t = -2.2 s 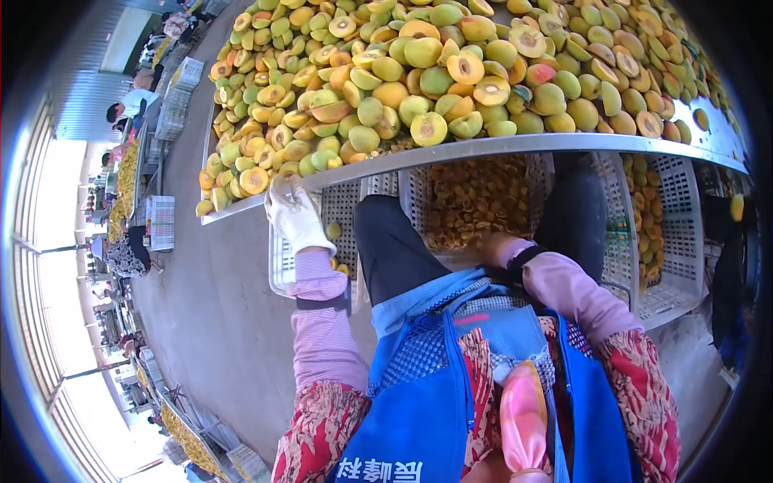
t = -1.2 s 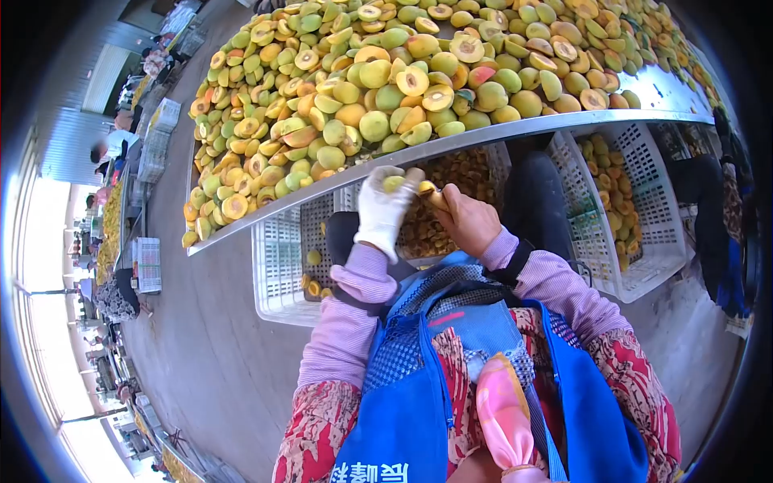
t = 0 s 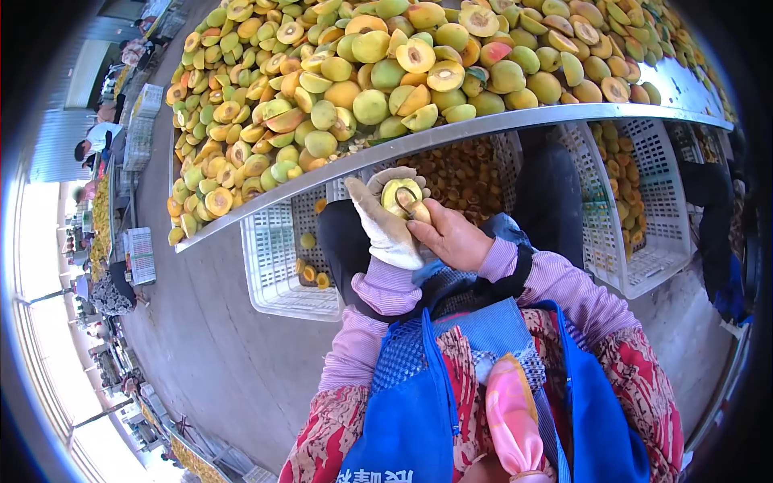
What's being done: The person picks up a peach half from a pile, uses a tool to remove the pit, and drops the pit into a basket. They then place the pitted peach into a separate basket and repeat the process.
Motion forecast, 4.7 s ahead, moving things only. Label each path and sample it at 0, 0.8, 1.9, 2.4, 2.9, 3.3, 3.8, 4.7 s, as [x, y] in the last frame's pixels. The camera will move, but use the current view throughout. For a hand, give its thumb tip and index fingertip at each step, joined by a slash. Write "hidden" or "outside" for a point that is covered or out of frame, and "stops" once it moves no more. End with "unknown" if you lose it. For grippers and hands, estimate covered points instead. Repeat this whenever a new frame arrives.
wooden-handled pitting tool: [415, 208] [440, 241] [420, 190] [396, 199] [400, 209] [391, 200] [410, 161] [409, 205]
yellow-green peach half: [400, 196] [421, 207] hidden hidden hidden hidden hidden hidden
pale yellow peach half: hidden hidden [315, 132] [376, 185] [380, 194] [366, 185] [394, 195] [398, 199]
left hand: [345, 181]/[405, 176] [413, 179]/[440, 209] [287, 126]/[309, 114] [341, 172]/[378, 160] [341, 175]/[384, 174] [328, 179]/[365, 157] [372, 187]/[391, 162] [371, 192]/[389, 177]
right hand: [412, 223]/[418, 212] [438, 229]/[453, 262] [418, 206]/[424, 211] [394, 220]/[407, 205] [395, 234]/[398, 218] [384, 225]/[382, 212] [393, 183]/[401, 166] [407, 226]/[406, 194]

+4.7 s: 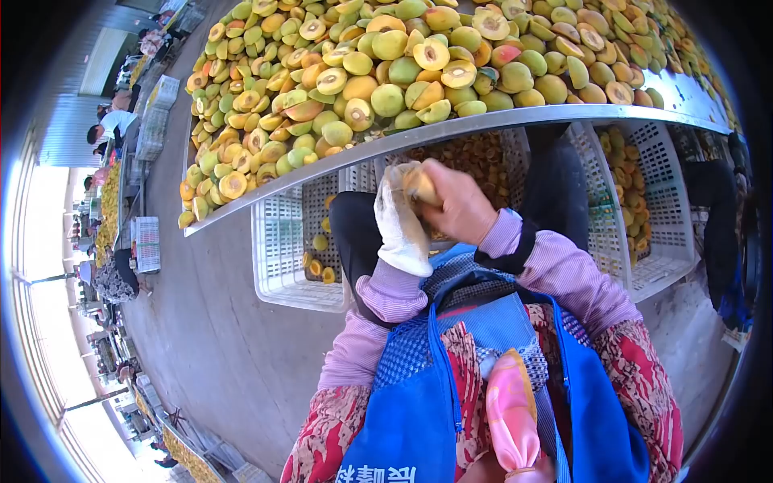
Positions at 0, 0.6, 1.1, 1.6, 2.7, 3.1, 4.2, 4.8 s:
wooden-handled pitting tool: [422, 185] [420, 197] [422, 195] [422, 203] [423, 206] [456, 218] [415, 187] [419, 180]
pale yellow peach half: [411, 181] [401, 187] [403, 184] [403, 191] [407, 192] [320, 186] hidden hidden
left hand: [385, 172]/[403, 161] [368, 172]/[396, 166] [358, 166]/[398, 166] [359, 158]/[411, 169] [362, 162]/[410, 173] [294, 169]/[308, 167] [353, 162]/[387, 145] [371, 153]/[396, 139]
right hand: [419, 205]/[419, 175] [417, 213]/[427, 197] [421, 216]/[429, 200] [423, 220]/[428, 205] [429, 229]/[435, 211] [461, 230]/[464, 215] [414, 205]/[421, 190] [415, 198]/[425, 185]

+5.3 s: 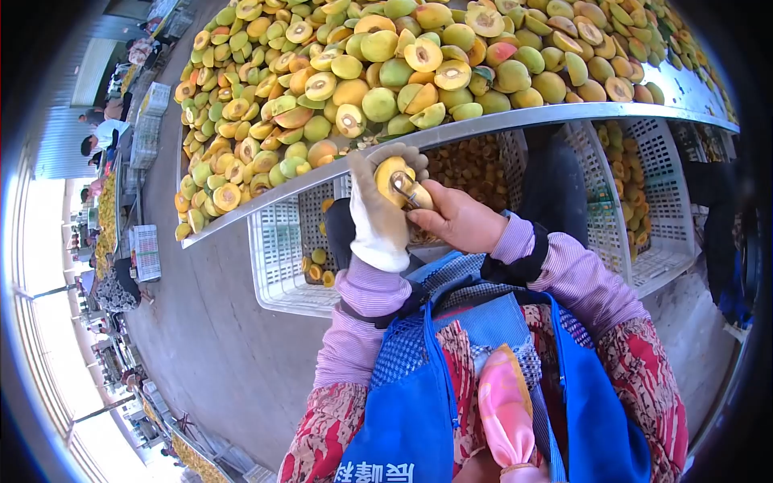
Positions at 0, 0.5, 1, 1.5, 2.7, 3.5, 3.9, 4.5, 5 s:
wooden-handled pitting tool: [415, 193] [423, 200] [427, 216] [430, 219] hidden [433, 186] [424, 207] [422, 209] [419, 177]
orange-yellow peach half: [394, 180] [406, 190] [406, 206] [413, 208] hidden hidden hidden hidden hidden
left hand: [372, 153]/[397, 147] [393, 172]/[413, 161] [359, 176]/[415, 177] [376, 166]/[427, 191] [325, 83]/[300, 83] [378, 186]/[395, 165] [383, 185]/[398, 171] [374, 178]/[399, 172] [388, 175]/[411, 170]
right hand: [410, 215]/[414, 198] [419, 218]/[419, 214] [426, 236]/[435, 242] [429, 234]/[448, 244] [457, 240]/[466, 232] [416, 202]/[417, 198] [421, 227]/[434, 214] [414, 231]/[421, 213] [424, 194]/[424, 173]

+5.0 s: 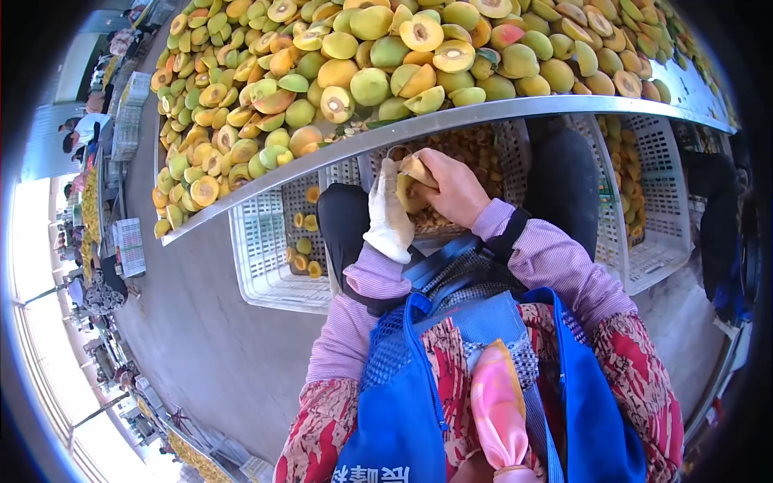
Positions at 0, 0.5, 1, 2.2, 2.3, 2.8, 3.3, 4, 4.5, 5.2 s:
wooden-handled pitting tool: [415, 169] [422, 198] [414, 189] [415, 194] [415, 198] [420, 206] [416, 221] [441, 205] [423, 198] [447, 117]
yellow peach half: [411, 190] [400, 187] [397, 180] [397, 184] [402, 182] [408, 195] [403, 203] [307, 198] hidden hidden
pale yellow-green peach half: [337, 104] [337, 104] [337, 104] [337, 104] [337, 104] [337, 104] [337, 104] [337, 104] [338, 100] [366, 107]
left hand: [379, 165]/[405, 159] [367, 167]/[394, 162] [360, 165]/[391, 158] [360, 165]/[397, 166] [365, 162]/[400, 169] [387, 158]/[414, 175] [365, 166]/[411, 183] [308, 184]/[289, 179] [352, 111]/[323, 94] [370, 105]/[346, 103]
right hand: [421, 187]/[421, 165] [417, 214]/[427, 200] [410, 204]/[420, 185] [413, 213]/[419, 197] [413, 214]/[417, 199] [421, 225]/[425, 210] [413, 247]/[418, 246] [442, 219]/[449, 203] [423, 215]/[431, 200] [427, 139]/[442, 123]

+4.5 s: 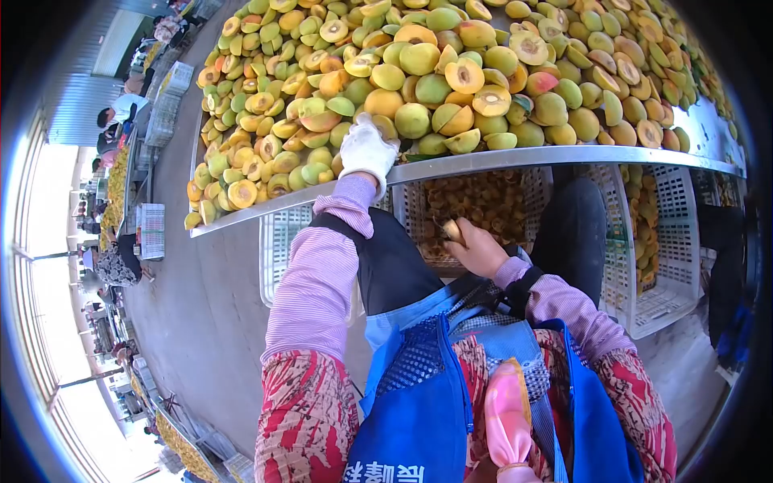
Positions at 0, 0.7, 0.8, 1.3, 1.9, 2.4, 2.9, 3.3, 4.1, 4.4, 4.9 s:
wooden-handled pitting tool: [451, 231] [480, 159] [485, 170] [455, 201] [464, 218] [445, 218] [446, 214] [447, 221] [442, 223] [443, 216] [445, 227]
pale yellow-green peach half: [382, 128] [407, 140] [415, 135] [432, 220] [427, 200] [433, 208] [436, 204] [438, 210] [433, 218] [429, 212] [441, 210]
left hand: [394, 141]/[368, 121] [411, 138]/[389, 133] [423, 136]/[395, 123] [419, 202]/[435, 195] [401, 190]/[420, 179] [404, 191]/[429, 188] [408, 187]/[430, 185] [421, 192]/[434, 194] [408, 192]/[435, 195] [404, 191]/[428, 190] [424, 189]/[441, 192]
right hand: [448, 246]/[457, 233] [461, 178]/[475, 164] [467, 185]/[479, 169] [446, 217]/[460, 200] [454, 235]/[469, 218] [440, 228]/[453, 220] [440, 224]/[454, 217] [444, 238]/[447, 225] [446, 242]/[451, 224] [451, 235]/[457, 217] [446, 246]/[443, 233]

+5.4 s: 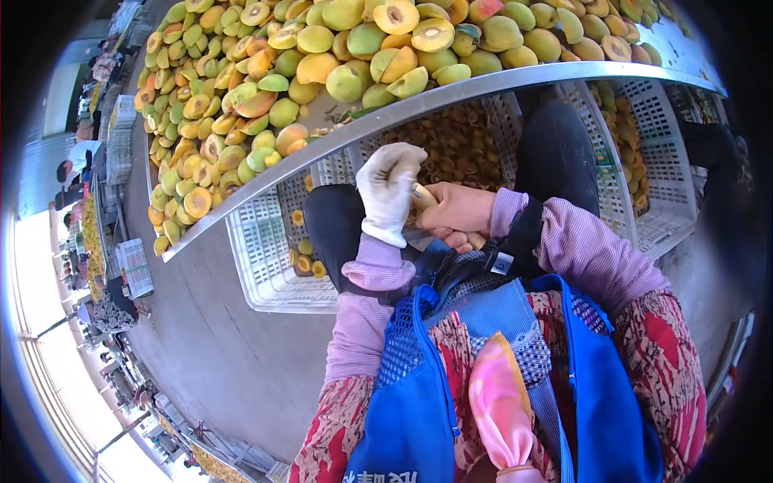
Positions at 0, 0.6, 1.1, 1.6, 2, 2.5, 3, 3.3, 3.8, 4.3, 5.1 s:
wooden-handled pitting tool: [422, 197] [422, 204] [422, 187] [422, 168] [451, 164] [420, 176] [409, 173] [416, 175] [411, 183] [429, 185] [424, 192]
pale yellow-green peach half: [380, 170] [357, 180] hidden hidden hidden hidden hidden hidden hidden hidden hidden
green-skinned peach half: [345, 82] [345, 82] [349, 76] [378, 187] [380, 174] [393, 163] [391, 167] [395, 167] [393, 167] [418, 164] [415, 174]
left hand: [408, 153]/[414, 151] [334, 166]/[341, 156] [351, 74]/[320, 73] [377, 155]/[375, 153] [354, 155]/[369, 149] [359, 150]/[389, 143] [341, 156]/[381, 141] [348, 149]/[388, 140] [350, 154]/[392, 150] [399, 139]/[421, 148] [394, 153]/[416, 159]
right hand: [416, 223]/[413, 217] [432, 222]/[434, 201] [442, 225]/[436, 212] [430, 185]/[439, 169] [437, 180]/[448, 168] [415, 189]/[426, 171] [406, 192]/[414, 176] [413, 202]/[421, 192] [418, 204]/[426, 185] [431, 214]/[431, 207] [434, 222]/[432, 210]

